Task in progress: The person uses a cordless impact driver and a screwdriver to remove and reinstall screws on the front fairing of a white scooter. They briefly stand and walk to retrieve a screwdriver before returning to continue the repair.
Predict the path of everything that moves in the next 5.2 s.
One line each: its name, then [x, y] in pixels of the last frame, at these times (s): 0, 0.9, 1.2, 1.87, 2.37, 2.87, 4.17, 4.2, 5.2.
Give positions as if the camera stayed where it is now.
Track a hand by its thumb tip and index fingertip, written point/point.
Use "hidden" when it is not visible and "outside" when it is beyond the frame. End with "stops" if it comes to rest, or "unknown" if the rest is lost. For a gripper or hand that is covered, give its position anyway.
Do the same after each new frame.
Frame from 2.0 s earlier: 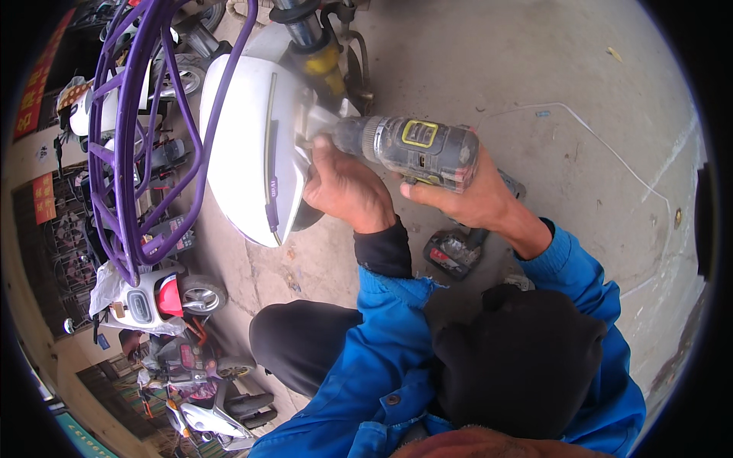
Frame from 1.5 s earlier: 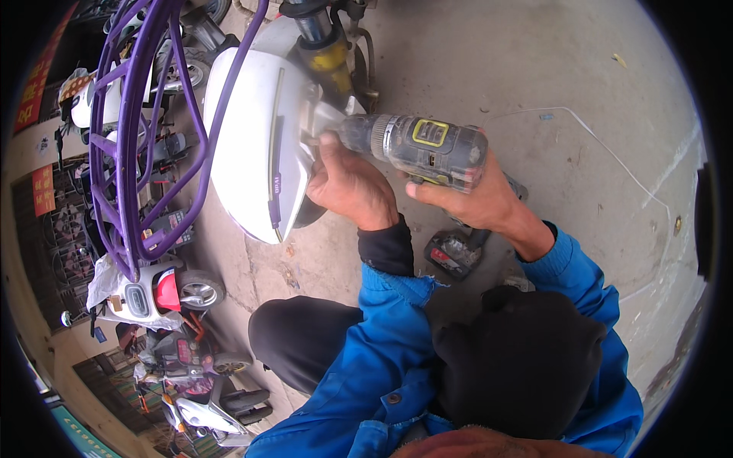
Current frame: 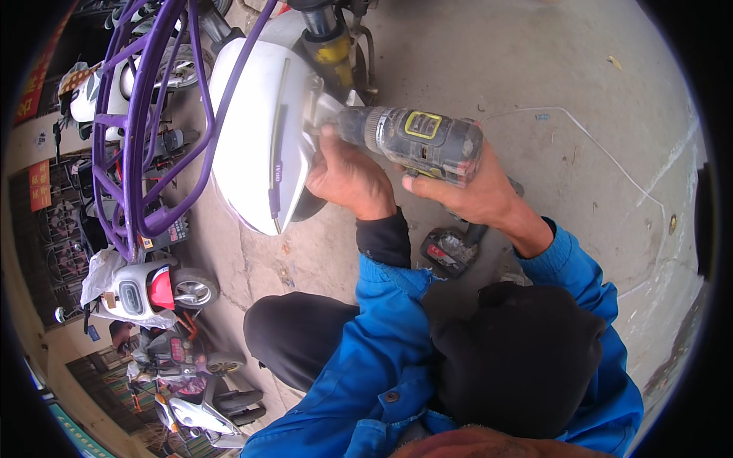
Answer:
right hand: [411, 183]/[407, 147] [415, 187]/[415, 151] [413, 185]/[413, 151] [406, 184]/[403, 146] [412, 184]/[410, 148] [408, 177]/[403, 138] [409, 177]/[400, 135] stops

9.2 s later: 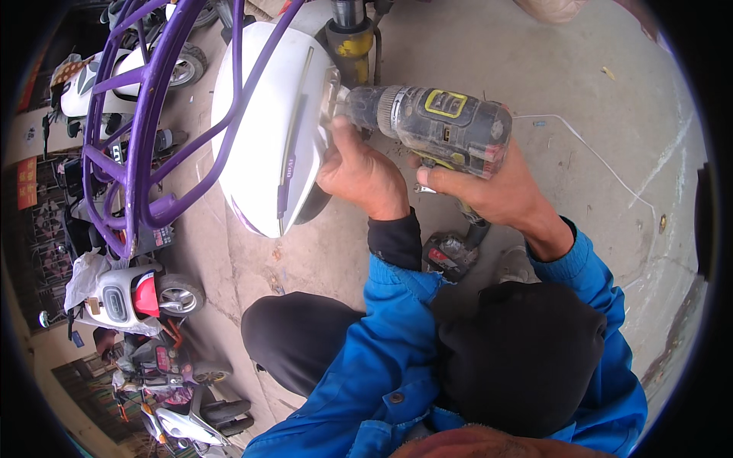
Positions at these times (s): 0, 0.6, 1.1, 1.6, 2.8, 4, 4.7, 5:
gray and yellow cordless drill: [439, 123] [442, 127] [435, 137] [431, 140] [428, 137] [423, 134] [429, 132] [438, 136]
left hand: [337, 121]/[335, 109] [334, 123]/[332, 113] [323, 127]/[337, 112] [331, 123]/[346, 128] [330, 124]/[346, 126] [331, 125]/[349, 128] [333, 125]/[350, 118] [333, 122]/[349, 115]
right hand: [426, 178]/[423, 127] [423, 181]/[417, 130] [417, 185]/[413, 138] [417, 186]/[412, 149] [418, 180]/[410, 152] [415, 180]/[408, 144] [412, 181]/[408, 139] [420, 184]/[417, 140]

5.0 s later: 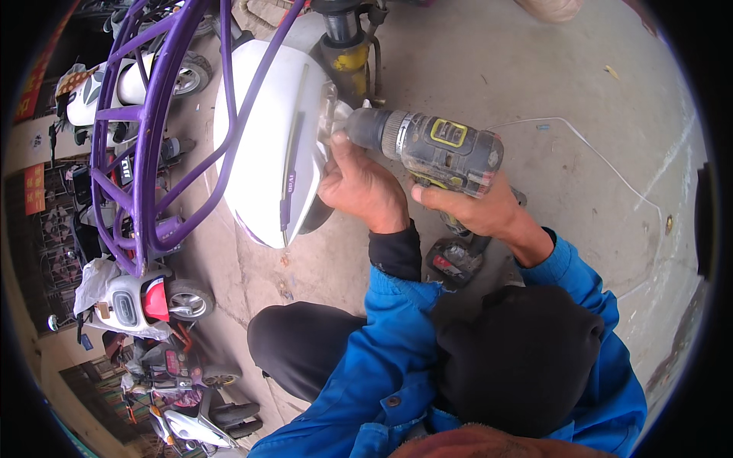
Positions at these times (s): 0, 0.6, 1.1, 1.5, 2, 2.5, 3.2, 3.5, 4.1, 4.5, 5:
gray and yellow cordless drill: [438, 147] [425, 139] [432, 134] [431, 132] [428, 127] [417, 124] [407, 165] [394, 176] [416, 107] [519, 124] [516, 149]
left hand: [333, 135]/[349, 126] [333, 135]/[353, 129] [336, 134]/[355, 129] [339, 132]/[346, 122] [341, 131]/[357, 127] [346, 129]/[350, 121] [365, 130]/[366, 126] [364, 126]/[368, 123] [345, 128]/[358, 126] [386, 145]/[353, 143] [357, 332]/[352, 328]
right hand: [419, 195]/[417, 150] [418, 192]/[420, 142] [414, 191]/[423, 137] [420, 191]/[428, 136] [422, 186]/[422, 138] [422, 173]/[417, 137] [382, 220]/[392, 191] [385, 226]/[392, 185] [415, 172]/[398, 128] [525, 163]/[514, 114] [539, 160]/[531, 121]

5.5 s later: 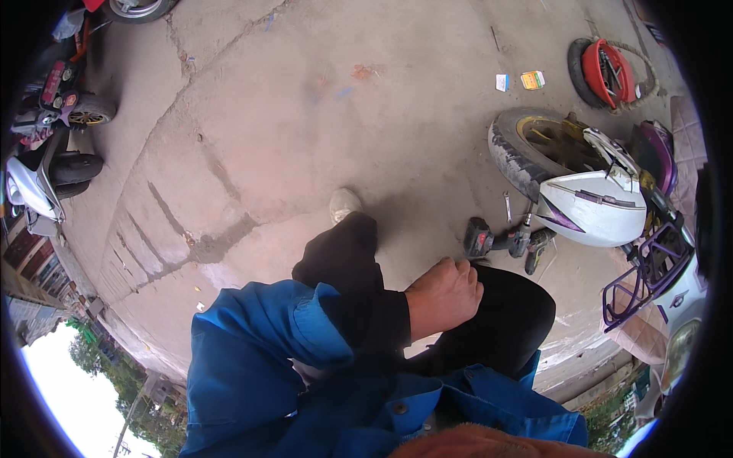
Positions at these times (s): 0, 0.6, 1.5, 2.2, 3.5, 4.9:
left hand: [454, 293]/[450, 291] [420, 301]/[427, 291] unknown
right hand: [554, 309]/[546, 307] [526, 419]/[521, 424] unknown

